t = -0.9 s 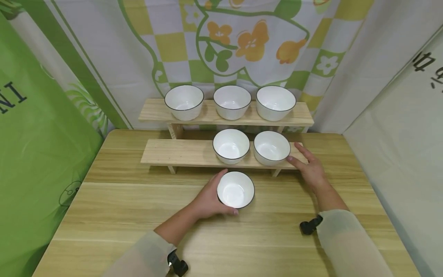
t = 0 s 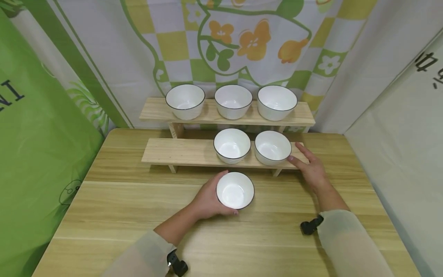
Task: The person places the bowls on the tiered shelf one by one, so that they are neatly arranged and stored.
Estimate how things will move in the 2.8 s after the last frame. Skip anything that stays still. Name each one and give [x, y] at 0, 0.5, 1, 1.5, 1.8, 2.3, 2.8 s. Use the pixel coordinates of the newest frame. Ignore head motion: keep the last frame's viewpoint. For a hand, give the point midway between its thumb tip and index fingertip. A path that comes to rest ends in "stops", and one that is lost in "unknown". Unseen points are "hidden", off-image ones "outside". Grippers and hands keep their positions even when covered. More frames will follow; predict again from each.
white bowl with black rim: [235, 191] [228, 187] [218, 184] [207, 177] [201, 174] [193, 165] [189, 155]
left hand: [236, 190] [228, 187] [219, 183] [208, 177] [202, 174] [195, 166] [190, 155]

